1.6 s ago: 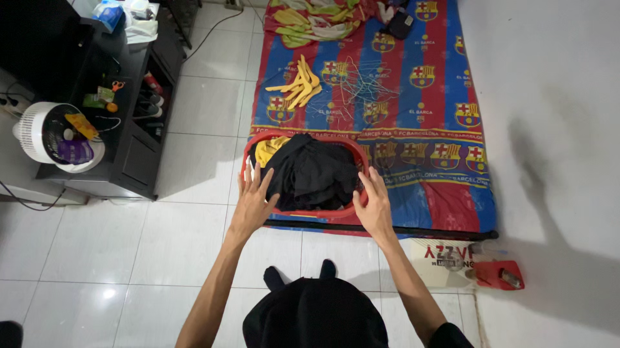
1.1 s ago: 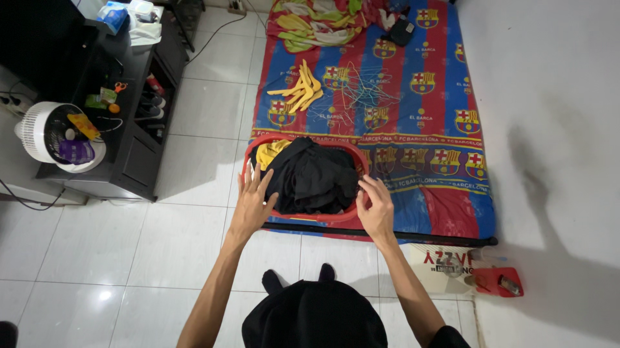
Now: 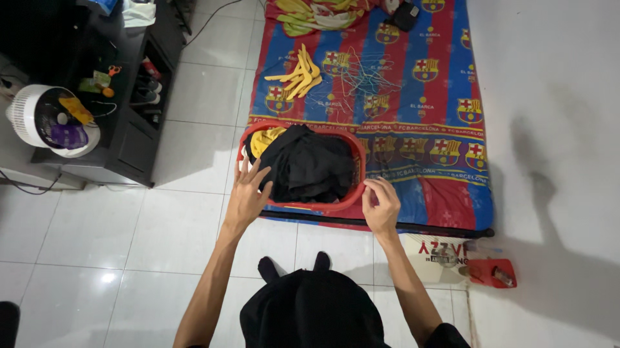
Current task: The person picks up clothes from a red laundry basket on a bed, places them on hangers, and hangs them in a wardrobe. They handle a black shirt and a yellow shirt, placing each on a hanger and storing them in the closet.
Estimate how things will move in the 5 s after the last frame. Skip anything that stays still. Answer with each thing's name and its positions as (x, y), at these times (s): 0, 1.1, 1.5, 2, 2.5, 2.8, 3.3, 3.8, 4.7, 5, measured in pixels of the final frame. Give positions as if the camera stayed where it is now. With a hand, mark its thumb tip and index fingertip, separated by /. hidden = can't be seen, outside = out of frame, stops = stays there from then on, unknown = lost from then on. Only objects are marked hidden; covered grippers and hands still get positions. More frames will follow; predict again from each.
left hand: (270, 183)/(268, 168) (286, 188)/(284, 185) (222, 199)/(211, 205) (131, 198)/(125, 200) (114, 108)/(114, 102) (113, 67)/(115, 63) outside outside (317, 49)/(322, 49) (323, 59)/(326, 60)
right hand: (368, 187)/(368, 182) (373, 182)/(373, 176) (300, 187)/(297, 182) (230, 173)/(229, 168) (213, 106)/(213, 102) (203, 66)/(205, 63) (212, 40)/(214, 37) (248, 37)/(251, 38) (330, 74)/(331, 78) (352, 66)/(356, 72)

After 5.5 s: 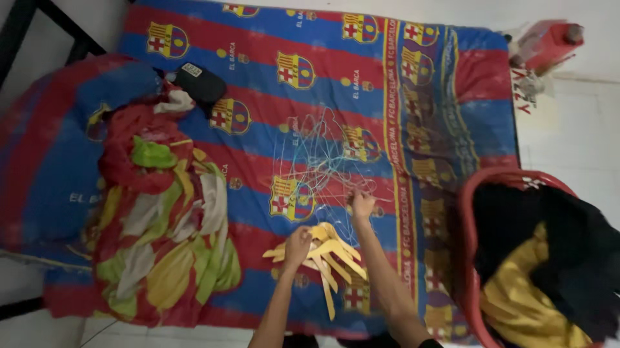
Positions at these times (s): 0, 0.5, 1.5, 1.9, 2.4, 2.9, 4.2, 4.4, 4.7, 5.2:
yellow wire hanger: (327, 184) (329, 197) (349, 173) (402, 172) (389, 201) (417, 223) (434, 237) (426, 203) (494, 218) (477, 165)
wooden hanger: hidden hidden hidden hidden hidden (396, 345) (435, 310) (429, 308) (414, 292) (495, 309)
pale blue wire hanger: hidden hidden hidden hidden hidden (385, 264) (405, 247) (405, 249) (414, 239) (411, 230)
left hand: (311, 234)/(309, 228) (302, 231)/(295, 225) (347, 216)/(353, 200) (363, 206)/(368, 201) (367, 235)/(374, 222) (362, 256)/(375, 238) (386, 251)/(400, 234) (353, 222)/(364, 201) (409, 218)/(419, 200) (392, 165)/(405, 151)
right hand: (355, 185)/(349, 186) (379, 225)/(380, 225) (359, 284)/(354, 281) (375, 236)/(388, 216) (356, 232)/(363, 212) (416, 243)/(417, 235) (450, 230)/(449, 225) (445, 247)/(444, 243) (453, 236)/(453, 225) (448, 210)/(444, 210)

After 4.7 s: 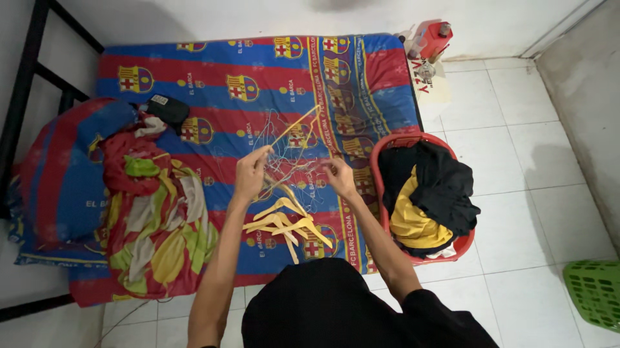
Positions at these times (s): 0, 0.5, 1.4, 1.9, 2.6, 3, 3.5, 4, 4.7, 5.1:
yellow wire hanger: (293, 143) (276, 123) (289, 122) (280, 117) (283, 145) (283, 148) (286, 153) (307, 160) (313, 195) (291, 192)
wooden hanger: (287, 191) (327, 193) (311, 203) (347, 184) (331, 215) (325, 200) (339, 231) (313, 206) (310, 220) (311, 209)
pale blue wire hanger: (302, 176) (301, 172) (320, 158) (326, 170) (319, 190) (320, 188) (324, 201) (327, 193) (330, 193) (325, 172)
left hand: (266, 152)/(270, 144) (249, 130)/(255, 123) (314, 142)/(315, 129) (314, 136)/(318, 134) (313, 165)/(316, 163) (312, 170)/(315, 169) (310, 172)/(314, 171) (322, 175)/(320, 172) (324, 190)/(328, 194) (316, 169)/(321, 169)
right hand: (322, 170)/(322, 164) (318, 157)/(317, 157) (339, 136)/(333, 138) (356, 145)/(355, 144) (341, 162)/(339, 166) (339, 167)/(337, 171) (344, 178)/(337, 179) (351, 170)/(348, 176) (353, 171)/(345, 177) (335, 152)/(336, 141)

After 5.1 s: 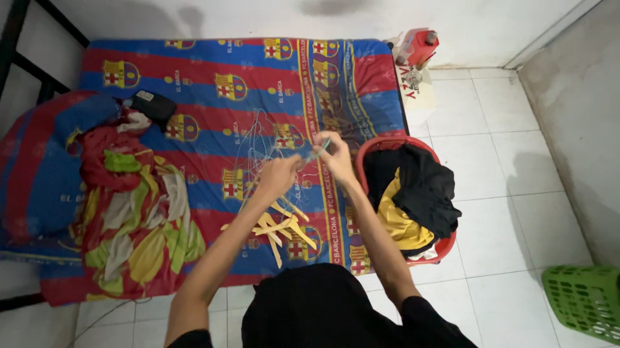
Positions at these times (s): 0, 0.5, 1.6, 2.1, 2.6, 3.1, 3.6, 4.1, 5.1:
black printed shirt: (426, 191) (426, 191) (426, 191) (426, 191) (431, 190) (561, 194) (590, 251) (593, 278) (588, 265)
yellow wire hanger: (271, 189) (240, 137) (307, 151) (332, 190) (362, 201) (409, 216) (458, 202) (476, 193) (476, 193)
pale blue wire hanger: (305, 169) (297, 180) hidden hidden hidden hidden hidden hidden hidden
left hand: (297, 166)/(302, 167) (286, 146)/(290, 143) (304, 170)/(301, 176) (340, 181)/(345, 173) (357, 196)/(356, 193) (387, 186)/(387, 185) (456, 172)/(448, 160) (618, 217)/outside (551, 218)/(568, 210)
right hand: (316, 149)/(317, 138) (300, 155)/(309, 136) (330, 166)/(332, 156) (412, 228)/(424, 220) (441, 205)/(441, 199) outside outside outside outside

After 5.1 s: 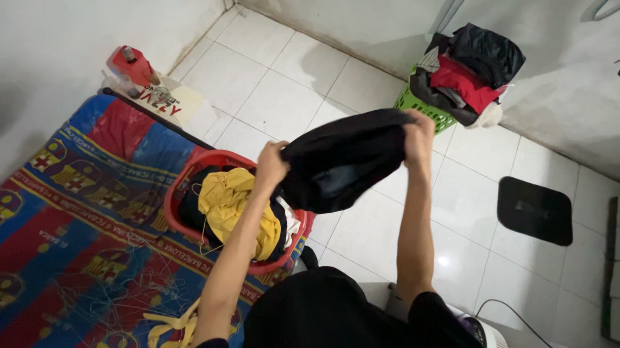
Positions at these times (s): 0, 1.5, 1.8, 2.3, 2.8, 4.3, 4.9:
black printed shirt: (341, 159) (316, 175) (291, 180) (305, 176) (316, 187) (304, 177) (312, 196)
left hand: (285, 161)/(287, 144) (296, 152)/(298, 149) (312, 149)/(305, 138) (339, 190)/(335, 168) (274, 151)/(258, 158) (293, 170)/(287, 154) (320, 147)/(319, 151)
right hand: (404, 128)/(395, 115) (336, 147)/(345, 140) (303, 205)/(301, 200) (313, 168)/(309, 165) (377, 162)/(373, 165) (327, 157)/(319, 144) (324, 189)/(331, 171)

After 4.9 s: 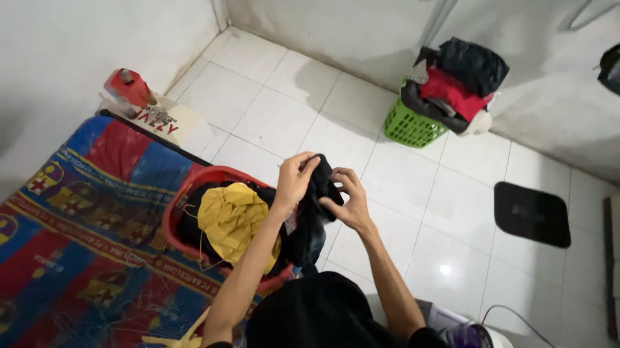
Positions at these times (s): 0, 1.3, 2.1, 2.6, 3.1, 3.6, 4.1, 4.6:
black printed shirt: (312, 208) (264, 166) (344, 210) (320, 171) (325, 203) (324, 204) (317, 209) (335, 197)
left hand: (318, 159)/(317, 163) (188, 92)/(187, 92) (336, 174)/(333, 182) (335, 167)/(331, 165) (305, 165)/(299, 171) (338, 183)/(335, 175) (324, 173)/(328, 175) (296, 181)/(288, 181)
right hand: (324, 200)/(330, 183) (334, 157)/(333, 156) (352, 202)/(358, 189) (338, 190)/(342, 190) (360, 181)/(364, 179) (326, 208)/(323, 205) (316, 204)/(314, 201) (382, 151)/(382, 147)

